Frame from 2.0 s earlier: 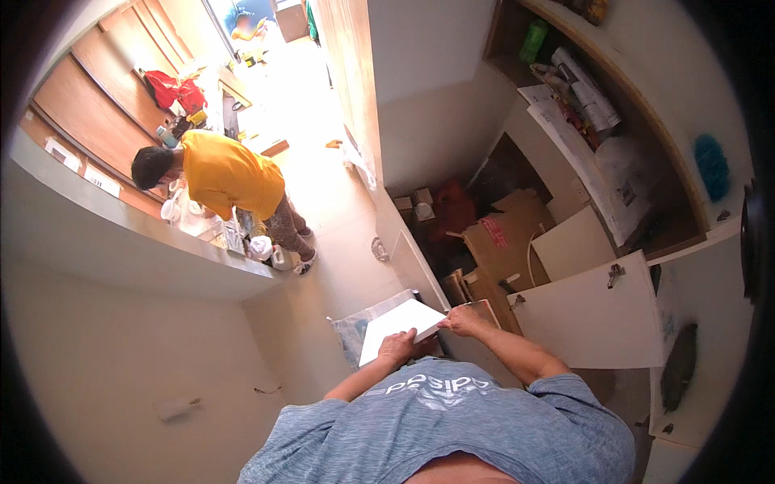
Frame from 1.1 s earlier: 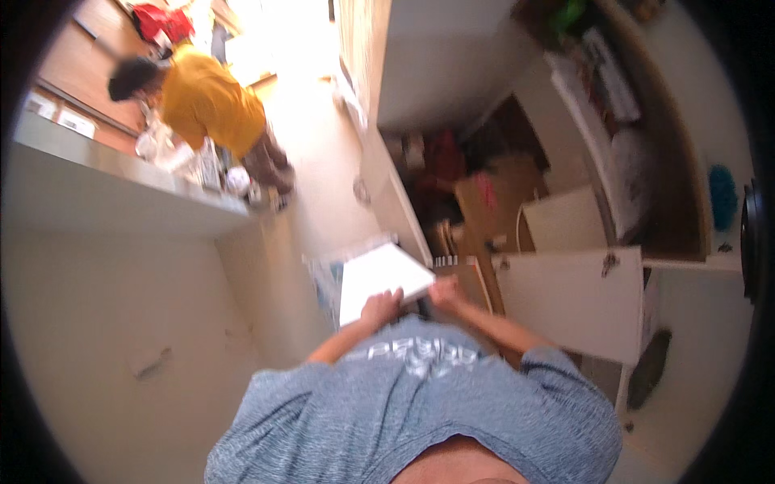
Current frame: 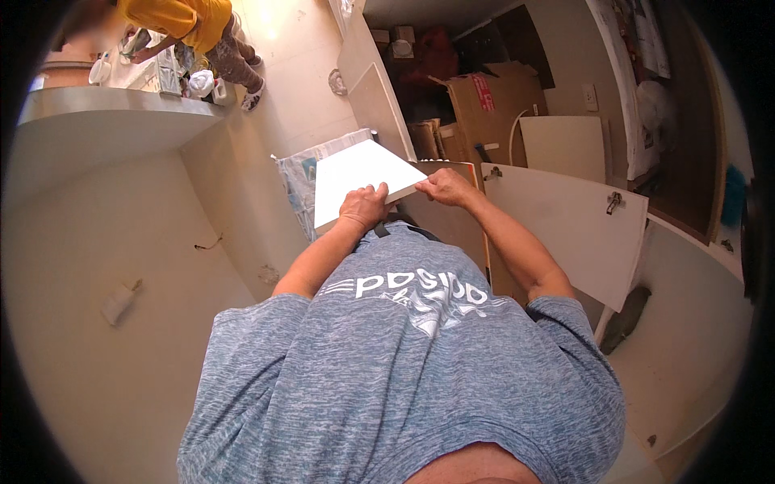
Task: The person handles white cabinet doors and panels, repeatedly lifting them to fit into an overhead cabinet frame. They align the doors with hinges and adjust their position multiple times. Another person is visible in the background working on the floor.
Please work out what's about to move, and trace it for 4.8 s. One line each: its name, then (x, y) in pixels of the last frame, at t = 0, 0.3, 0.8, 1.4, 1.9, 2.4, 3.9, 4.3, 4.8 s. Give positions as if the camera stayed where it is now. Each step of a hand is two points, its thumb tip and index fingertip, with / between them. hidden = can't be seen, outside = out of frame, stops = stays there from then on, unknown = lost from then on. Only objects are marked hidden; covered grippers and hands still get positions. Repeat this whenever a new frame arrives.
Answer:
white shelf panel: (361, 175) (359, 176) (359, 174) (362, 173) (364, 173) (370, 173) (356, 174) (356, 173) (382, 198)
white edge banding strip: (401, 194) (400, 194) (395, 199) (393, 205) (390, 211) (394, 212) (313, 248) (238, 201) (352, 111)
left hand: (392, 203)/(381, 189) (390, 204)/(381, 188) (387, 204)/(379, 190) (395, 208)/(387, 194) (390, 216)/(389, 205) (384, 217)/(371, 217) (303, 246)/(307, 271) (232, 204)/(230, 178) (337, 105)/(334, 93)
right hand: (415, 186)/(428, 194) (416, 181)/(429, 196) (408, 194)/(421, 204) (404, 211)/(421, 222) (407, 200)/(405, 179) (396, 196)/(394, 182) (377, 188)/(377, 188) (379, 195)/(367, 182) (396, 146)/(388, 140)

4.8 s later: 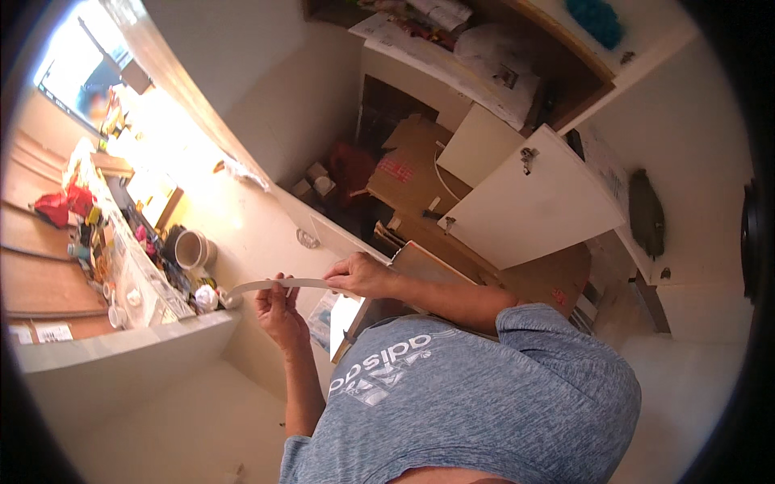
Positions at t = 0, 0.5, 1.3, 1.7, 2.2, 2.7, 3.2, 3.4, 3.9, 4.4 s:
white shelf panel: (349, 321) (357, 308) (359, 305) (353, 297) (318, 280) (189, 338) (419, 286) (511, 282) (620, 278) (667, 243)
white edge banding strip: (291, 282) (454, 73) (452, 63) (467, 71) stops
left hand: (278, 285)/(272, 279) (331, 364)/(325, 356) (335, 346)/(334, 340) (344, 325)/(335, 321) (289, 299)/(275, 298) unknown
right hand: (330, 284)/(327, 281) (481, 103)/(480, 100) (481, 77)/(493, 77) (487, 196)/(492, 190) (425, 329)/(427, 327) (366, 271)/(336, 301) (517, 275)/(483, 259) (578, 295)/(560, 275) (643, 342)/(651, 322) (683, 340)/(688, 324)

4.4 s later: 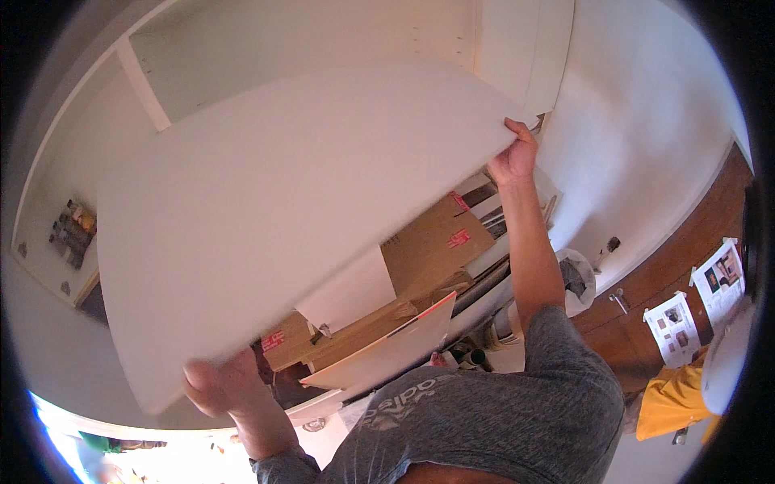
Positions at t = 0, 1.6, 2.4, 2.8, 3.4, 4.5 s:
white shelf panel: (297, 194) (309, 129) (306, 96) (307, 95) (324, 67) (331, 141)
left hand: (186, 389)/(171, 322) (220, 198)/(210, 177) (214, 146)/(207, 135) (226, 122)/(220, 117) (225, 108)/(210, 112) (246, 211)/(221, 204)
right hand: (509, 121)/(494, 108) (483, 92)/(478, 89) (440, 63)/(439, 62) (440, 54)/(436, 56) (448, 47)/(440, 49) (488, 100)/(478, 93)

